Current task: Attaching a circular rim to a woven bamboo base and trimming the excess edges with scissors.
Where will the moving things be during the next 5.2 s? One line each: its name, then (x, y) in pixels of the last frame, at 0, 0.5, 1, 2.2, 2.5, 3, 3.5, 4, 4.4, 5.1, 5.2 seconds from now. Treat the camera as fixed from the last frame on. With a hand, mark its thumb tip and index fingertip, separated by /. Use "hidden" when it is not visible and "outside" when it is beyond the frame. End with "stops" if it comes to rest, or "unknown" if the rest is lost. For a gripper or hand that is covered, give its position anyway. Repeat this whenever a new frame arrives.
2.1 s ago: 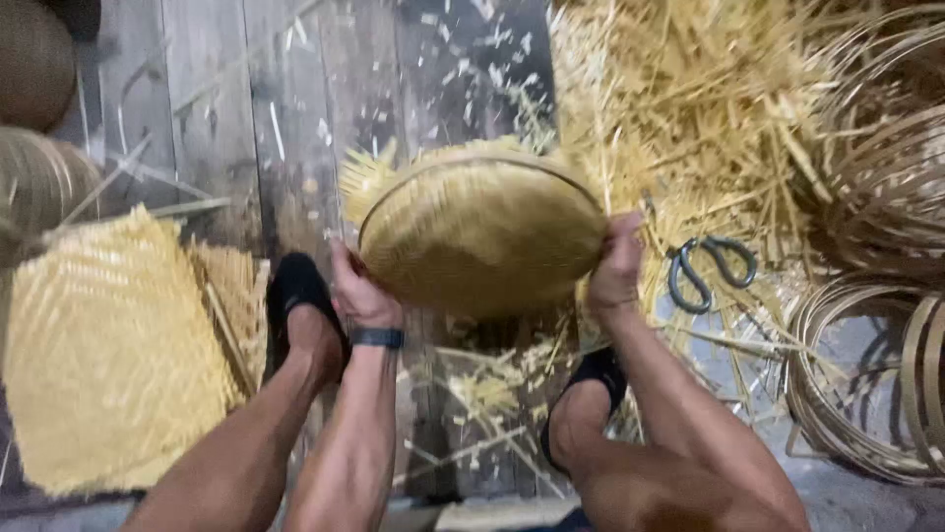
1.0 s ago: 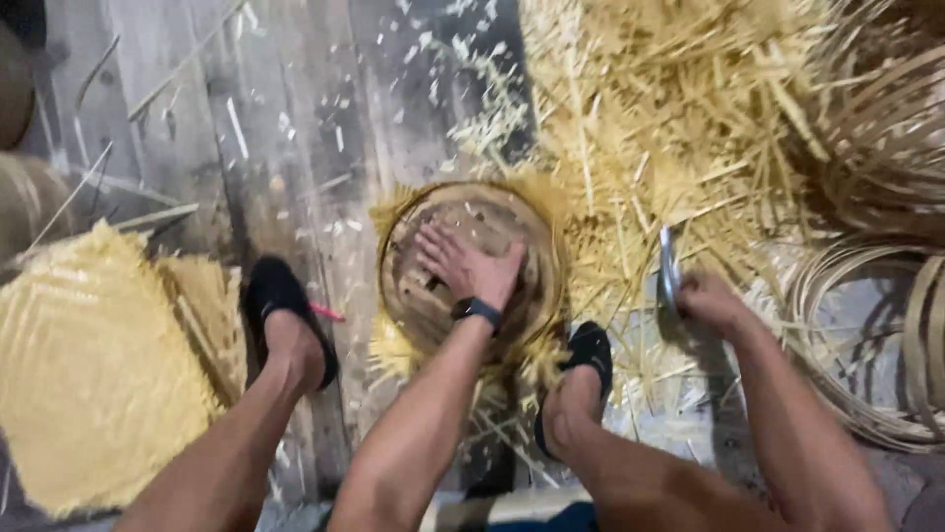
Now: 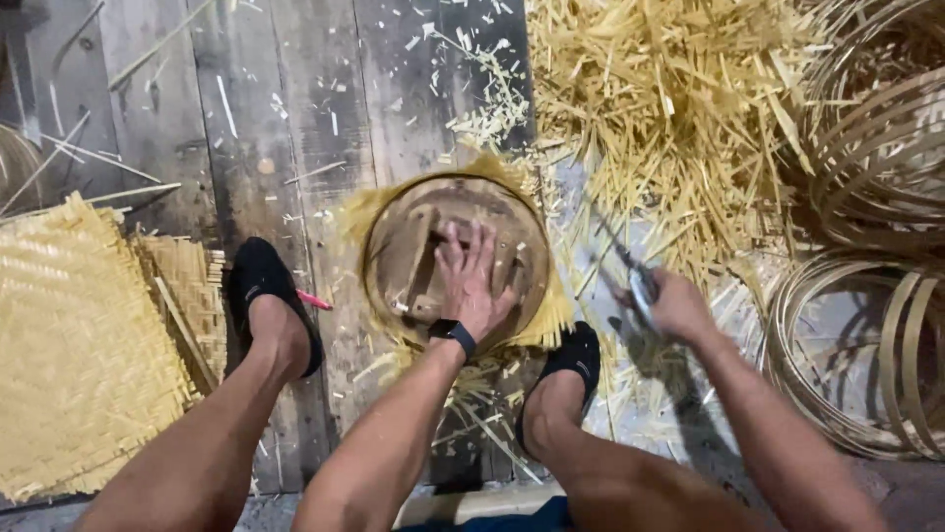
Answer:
round wooden mold with handle: (456, 259) (466, 262) (469, 266) (464, 272) (464, 278) (467, 281) (459, 278) (462, 278) (465, 280) (459, 274) (461, 273)
round rimmed woven bamboo tray: (456, 262) (466, 265) (468, 269) (463, 275) (464, 281) (466, 282) (459, 279) stops
large metal scissors: (635, 275) (590, 248) (583, 224) (581, 224) (555, 217) (559, 213) (559, 217) (568, 224) (552, 216) (570, 224) (549, 219)
left hand: (508, 293)/(491, 225) (514, 302)/(506, 232) (504, 318)/(514, 255) (508, 325)/(483, 257) (507, 335)/(488, 264) (475, 316)/(496, 280) (521, 292)/(467, 230) (504, 333)/(499, 246) (493, 342)/(506, 260) (527, 302)/(477, 252) (529, 301)/(480, 253)
right hand: (617, 295)/(640, 296) (601, 267)/(618, 253) (590, 246)/(619, 222) (603, 241)/(613, 240) (573, 232)/(592, 224) (583, 212)/(592, 213) (584, 220)/(585, 214) (595, 241)/(610, 238) (581, 230)/(592, 216) (571, 242)/(605, 215) (548, 242)/(568, 209)

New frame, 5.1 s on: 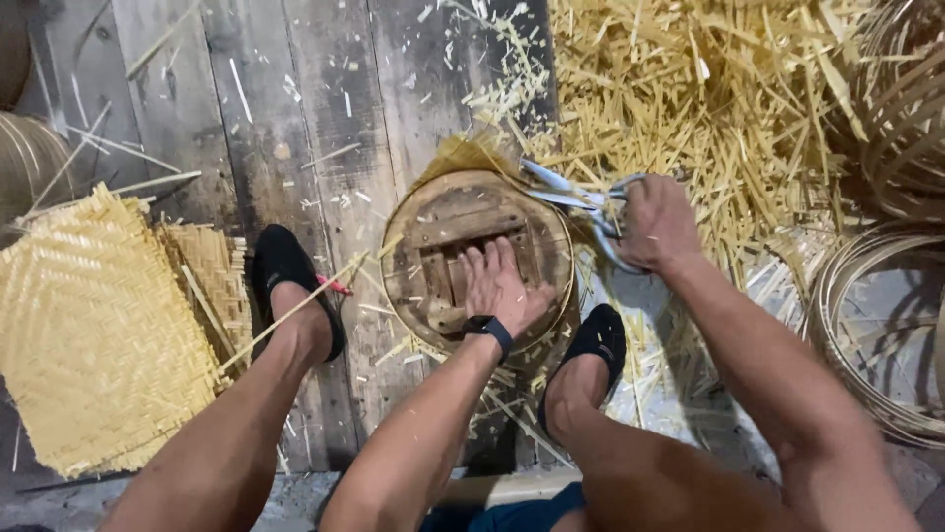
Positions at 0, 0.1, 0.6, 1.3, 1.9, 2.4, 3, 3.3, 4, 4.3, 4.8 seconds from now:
round wooden mold with handle: (477, 259) (479, 258) (483, 263) (487, 270) (488, 275) (492, 279) (492, 279) (492, 279) (474, 258) (483, 247) (468, 264)
round rimmed woven bamboo tray: (477, 262) (479, 261) (483, 266) (487, 272) (488, 277) (492, 283) (485, 276) (484, 277) (477, 258) (485, 248) (466, 268)
large metal scissors: (595, 205) (573, 201) (572, 192) (607, 208) (571, 194) (690, 202) (675, 200) stops
left hand: (548, 287)/(497, 235) (551, 286)/(500, 237) (539, 314)/(510, 249) (493, 342)/(521, 283) (480, 342)/(514, 302) (517, 188)/(505, 195) (547, 197)/(526, 193) (540, 188)/(522, 176) (388, 230)/(383, 233) (473, 329)/(457, 329) (442, 320)/(427, 315)
right hand: (597, 225)/(634, 195) (572, 225)/(593, 189) (591, 200)/(614, 186) (628, 218)/(649, 206) (595, 213)/(622, 182) (679, 261)/(730, 227) (572, 273)/(578, 267) (571, 271)/(577, 274) (571, 260)/(573, 255) (566, 281)/(566, 287) (558, 265)/(579, 239)

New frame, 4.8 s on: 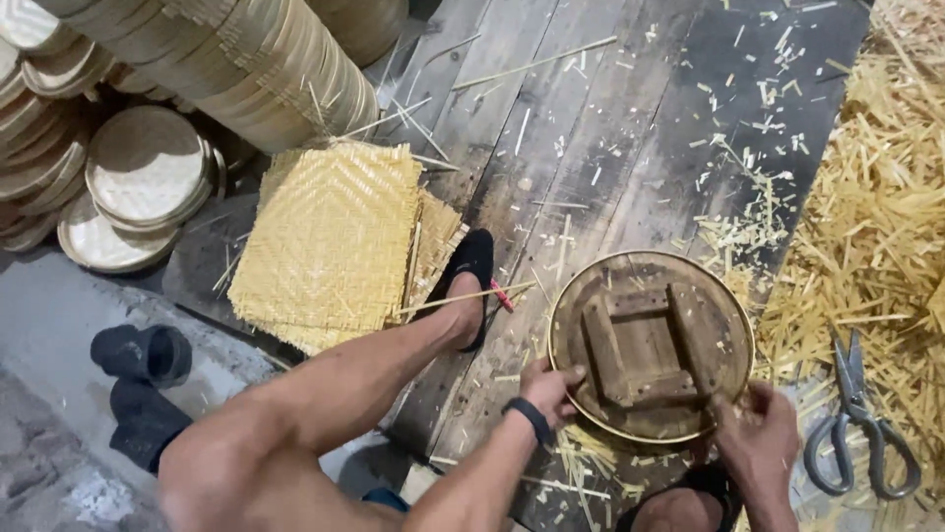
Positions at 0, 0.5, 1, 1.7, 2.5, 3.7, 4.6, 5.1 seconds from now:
round wooden mold with handle: (650, 346) (692, 314) (860, 394) (696, 355) (631, 309) (631, 309) hidden hidden
round rimmed woven bamboo tray: (651, 347) (656, 295) (666, 221) hidden hidden hidden hidden hidden
square woven bamboo mat: (328, 236) (328, 236) (328, 236) (318, 242) (361, 127) (701, 312) (617, 314) (621, 307)
left hand: (578, 378)/(564, 367) (634, 363)/(604, 333) (595, 276)/(602, 281) (394, 251)/(372, 250) (411, 190)/(406, 182) (614, 346)/(624, 331) (562, 290)/(542, 285) (563, 288)/(539, 282)
right hand: (718, 398)/(750, 389) (666, 367)/(672, 351) (850, 482)/(849, 438) (809, 400)/(750, 370) (759, 397)/(744, 389) (638, 374)/(651, 346) outside outside

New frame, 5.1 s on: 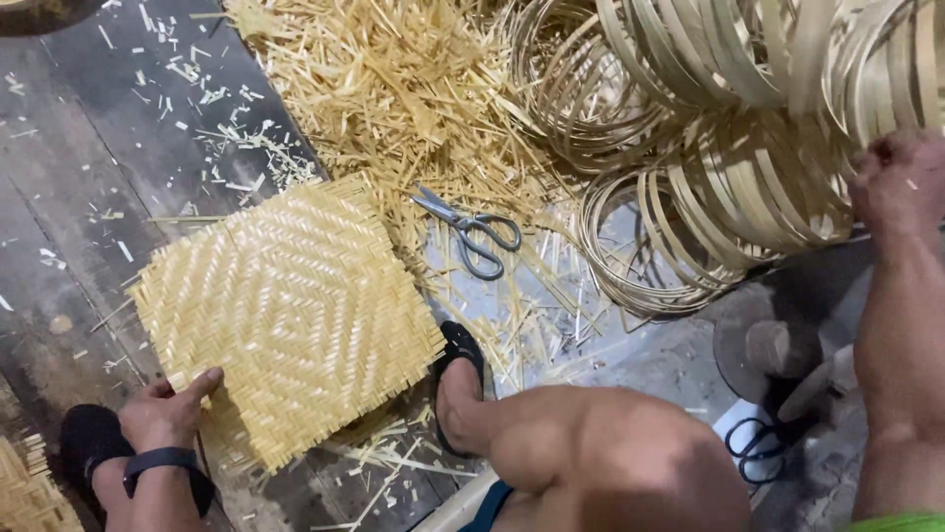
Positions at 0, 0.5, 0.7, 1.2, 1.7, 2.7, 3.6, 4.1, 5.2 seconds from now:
square woven bamboo mat: (291, 318) (290, 318) (290, 318) (290, 318) (290, 318) (290, 318) (290, 318) (275, 323) (288, 339)
circular bamboo rim hoop: hidden hidden (388, 145) (280, 307) (299, 322) (308, 330) (296, 327) (279, 325) (291, 339)
left hand: (214, 375)/(191, 394) (312, 269)/(318, 266) (272, 294)/(331, 291) (119, 362)/(140, 345) (210, 380)/(188, 365) (227, 389)/(217, 386) (228, 262)/(221, 252) (225, 247)/(228, 254) (162, 276)/(166, 282)

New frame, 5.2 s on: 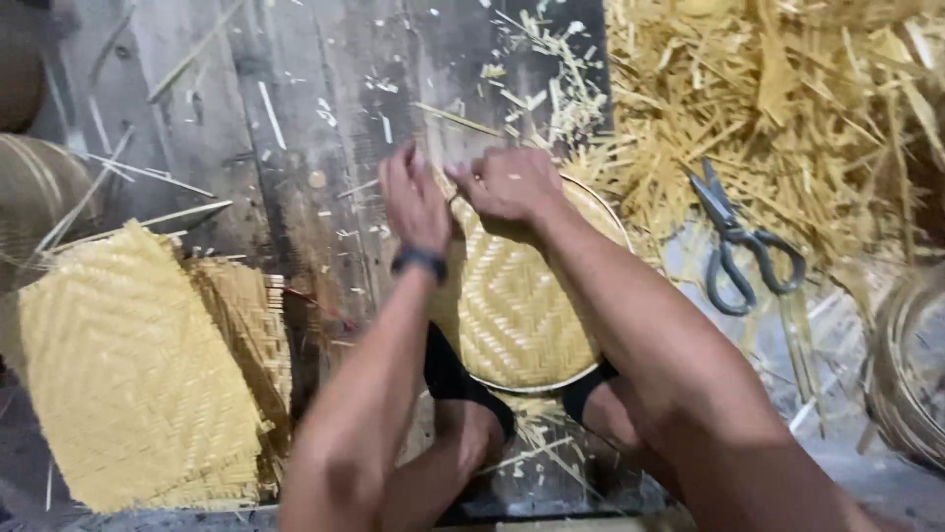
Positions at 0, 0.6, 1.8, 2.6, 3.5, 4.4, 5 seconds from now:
round wooden mold with handle: hidden hidden (574, 279) (558, 255) (545, 263) (556, 269) (553, 275)
large metal scissors: (737, 239) (737, 239) (737, 239) (733, 269) (659, 242) (679, 248) (647, 218)
square woven bamboo mat: (529, 281) (524, 275) (583, 298) (563, 262) (549, 270) (561, 276) (558, 281)
circular bamboo rim hoop: (530, 281) (524, 272) (573, 288) (558, 258) (544, 266) (555, 272) (552, 277)
left hand: (442, 161)/(437, 164) (412, 208)/(416, 234) (383, 232)/(416, 236) (613, 300)/(574, 230) (626, 256)/(544, 226) (617, 326)/(575, 252) (578, 350)/(580, 280)
right hand: (457, 165)/(482, 182) (551, 145)/(549, 139) (751, 231)/(704, 231) (734, 311)/(745, 294) (663, 271)/(695, 251) (681, 264)/(715, 257) (668, 241)/(694, 225)

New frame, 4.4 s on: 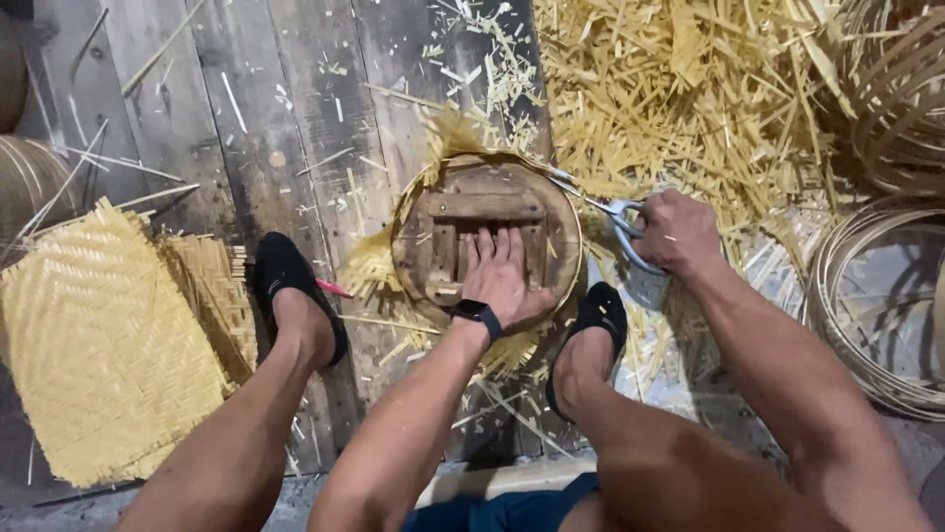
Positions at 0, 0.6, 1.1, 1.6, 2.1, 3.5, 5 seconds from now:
round wooden mold with handle: (489, 241) (491, 249) (483, 258) (480, 253) (484, 250) (479, 252) (480, 262)
large metal scissors: (616, 214) (583, 188) (599, 204) (597, 209) (600, 200) (584, 212) (579, 188)
square woven bamboo mat: (489, 245) (491, 252) (483, 261) (480, 256) (484, 253) (479, 255) (481, 265)
circular bamboo rim hoop: (489, 244) (491, 250) (483, 259) (480, 254) (484, 252) (479, 254) (480, 263)
left hand: (551, 290)/(507, 223) (521, 319)/(517, 251) (486, 311)/(508, 265) (533, 282)/(493, 207) (515, 312)/(524, 229) (499, 293)/(498, 242) (479, 309)/(507, 272)
right hand: (615, 227)/(650, 219) (601, 207)/(626, 189) (614, 216)/(626, 197) (603, 226)/(634, 216) (612, 219)/(636, 198) (603, 222)/(628, 197) (605, 195)/(627, 182)

